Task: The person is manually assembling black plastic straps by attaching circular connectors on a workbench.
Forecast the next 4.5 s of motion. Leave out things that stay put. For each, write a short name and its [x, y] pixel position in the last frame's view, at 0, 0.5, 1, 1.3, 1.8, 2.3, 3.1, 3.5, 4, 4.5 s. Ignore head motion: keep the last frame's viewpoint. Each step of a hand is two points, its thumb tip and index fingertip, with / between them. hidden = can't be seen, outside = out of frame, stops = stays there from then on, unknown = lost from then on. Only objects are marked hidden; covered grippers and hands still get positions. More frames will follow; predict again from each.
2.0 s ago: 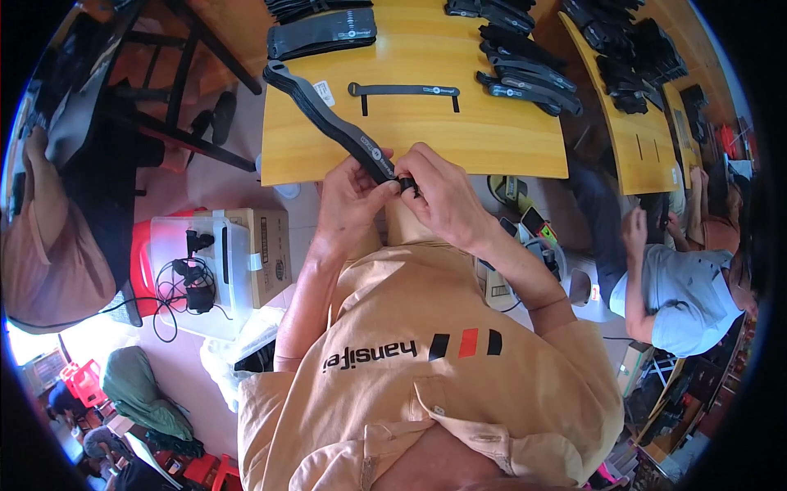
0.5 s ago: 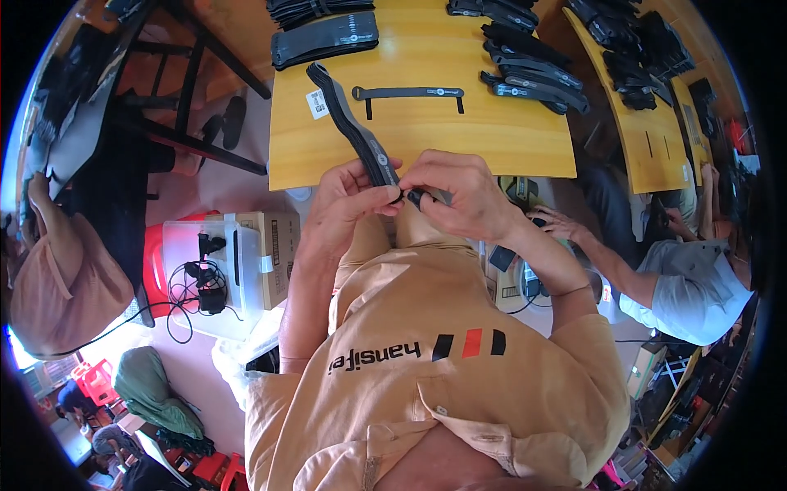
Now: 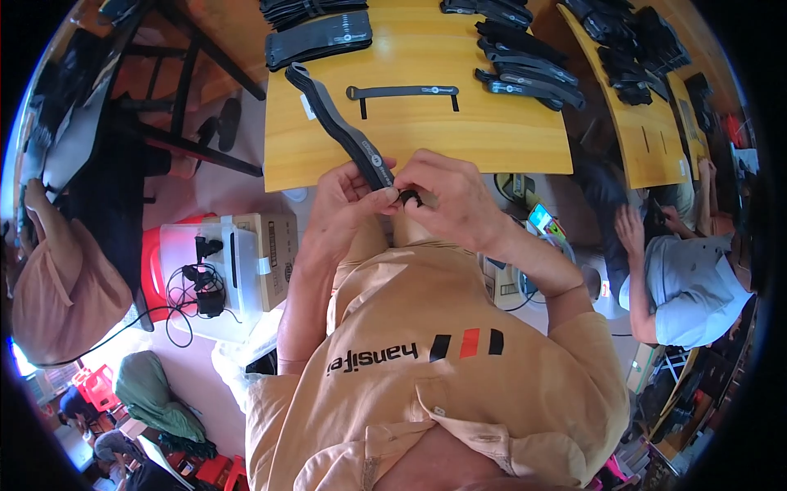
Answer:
stack of black straps: [343, 130] [407, 157] [369, 143] [369, 142] [354, 137] [362, 132] [380, 140] [402, 151] [401, 148] [424, 190]
left hand: [394, 192]/[392, 163] [428, 230]/[433, 193] [406, 203]/[407, 176] [408, 204]/[407, 175] [413, 201]/[411, 175] [402, 179]/[405, 199] [401, 190]/[403, 215] [410, 212]/[404, 235] [407, 202]/[411, 223] [373, 244]/[363, 269]
right hand: [415, 200]/[405, 186] [435, 174]/[428, 163] [422, 206]/[411, 193] [424, 206]/[414, 197] [427, 200]/[422, 184] [422, 194]/[415, 179] [422, 215]/[414, 202] [422, 232]/[420, 235] [423, 191]/[434, 213] [490, 155]/[476, 180]

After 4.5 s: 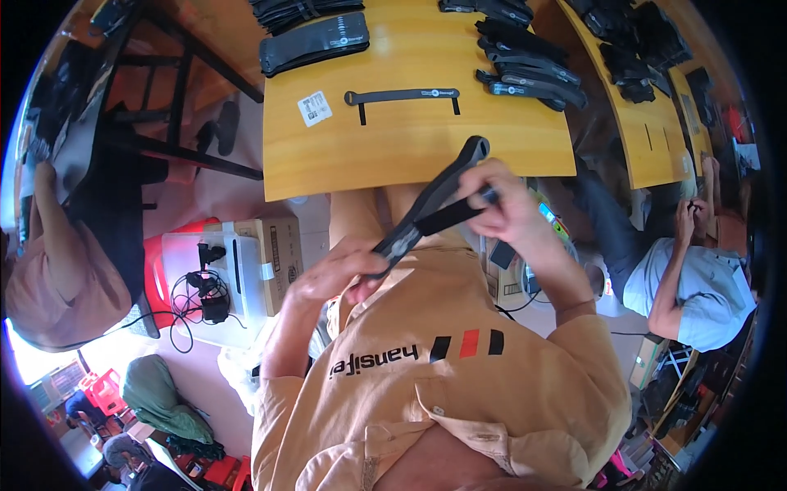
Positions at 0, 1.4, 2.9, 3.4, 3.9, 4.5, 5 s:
stack of black straps: [422, 209] [325, 158] [307, 147] stops
single black strap with logo: [448, 217] [347, 212] [548, 149] [450, 173] [413, 105] [402, 110] [392, 89]
left hand: [374, 257]/[365, 281] [332, 229]/[321, 237] [322, 192]/[354, 221] [443, 193]/[444, 184] [379, 97]/[380, 98] [351, 112]/[347, 106] [370, 97]/[371, 92]
right hand: [491, 164]/[476, 189] [356, 220]/[339, 208] [598, 138]/[570, 122] [492, 157]/[485, 140] [473, 106]/[471, 99] [441, 116]/[435, 108] [403, 107]/[396, 84]

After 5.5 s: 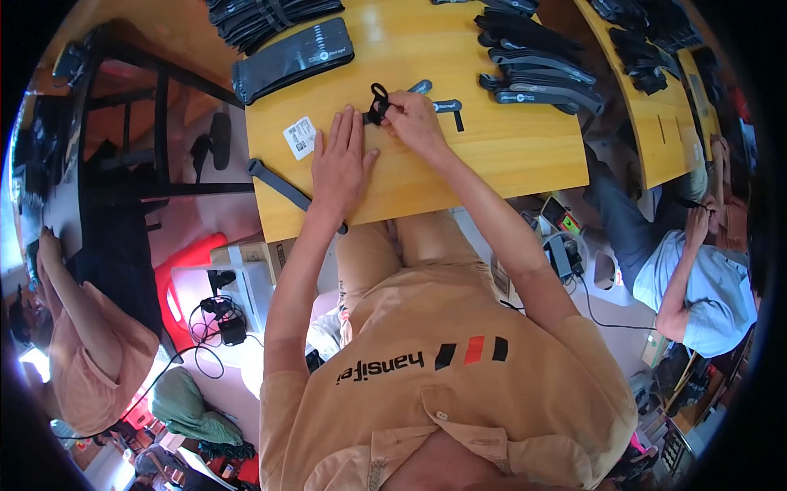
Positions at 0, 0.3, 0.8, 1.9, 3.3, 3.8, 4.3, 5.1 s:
single black strap with logo: [385, 107] [397, 103] [597, 108] [582, 147] [414, 157] [400, 123] stops
left hand: [373, 149]/[355, 113] [380, 156]/[356, 111] [383, 156]/[352, 113] [392, 154]/[355, 114] [360, 172]/[362, 164] [348, 130]/[349, 131] [345, 131]/[340, 131] [342, 131]/[339, 132]
right hand: [382, 105]/[381, 109] [398, 98]/[392, 105] [600, 111]/[596, 104] [591, 164]/[588, 139] [482, 150]/[475, 144] [471, 118]/[459, 110] [471, 121]/[463, 109] [467, 117]/[466, 106]

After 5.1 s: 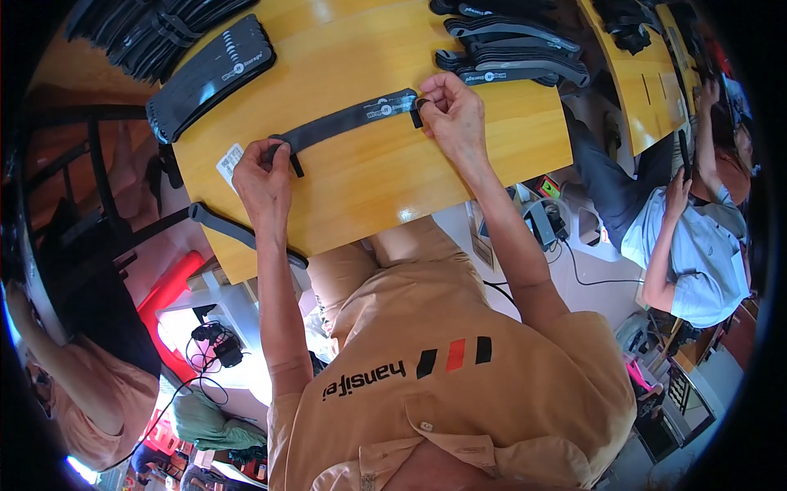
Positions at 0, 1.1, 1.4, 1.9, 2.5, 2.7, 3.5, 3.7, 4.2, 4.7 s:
single black strap with logo: [343, 124] [342, 123] [342, 124] [343, 123] [342, 121] [339, 120] [348, 120] [328, 127] [327, 132] [335, 129]
left hand: [282, 147]/[279, 146] [281, 144]/[278, 145] [280, 143]/[277, 144] [281, 142]/[277, 144] [283, 136]/[267, 137] [279, 134]/[264, 132] [310, 125]/[297, 109] [394, 136]/[376, 95] [402, 139]/[372, 93] [372, 147]/[335, 106]
right hand: [424, 103]/[423, 91] [419, 102]/[422, 91] [418, 102]/[422, 92] [416, 101]/[422, 91] [417, 94]/[418, 88] [414, 90]/[415, 87] [413, 82]/[413, 82] [411, 83]/[411, 84] [417, 117]/[403, 87] [401, 135]/[399, 94]

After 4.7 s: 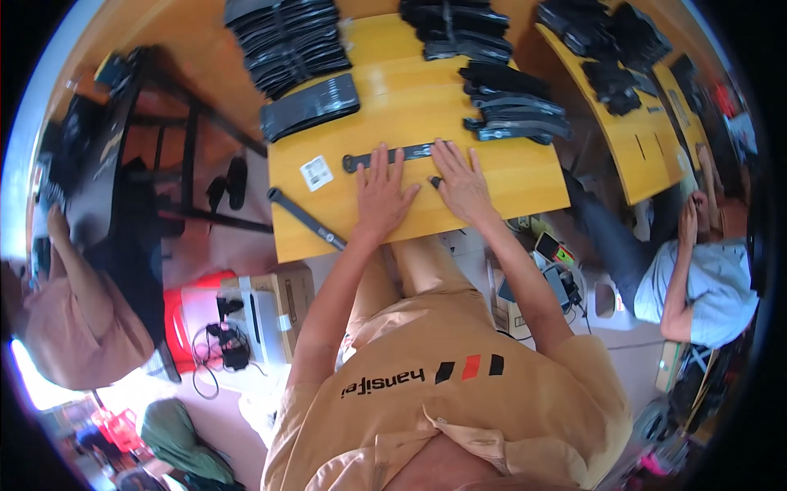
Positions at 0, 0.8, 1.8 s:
stack of black straps: [307, 220] [307, 220] [330, 229]
left hand: [415, 185]/[394, 150] [283, 247]/[290, 240] [372, 245]/[380, 241]
right hand: [438, 177]/[438, 146] [356, 247]/[349, 215] [420, 259]/[397, 253]

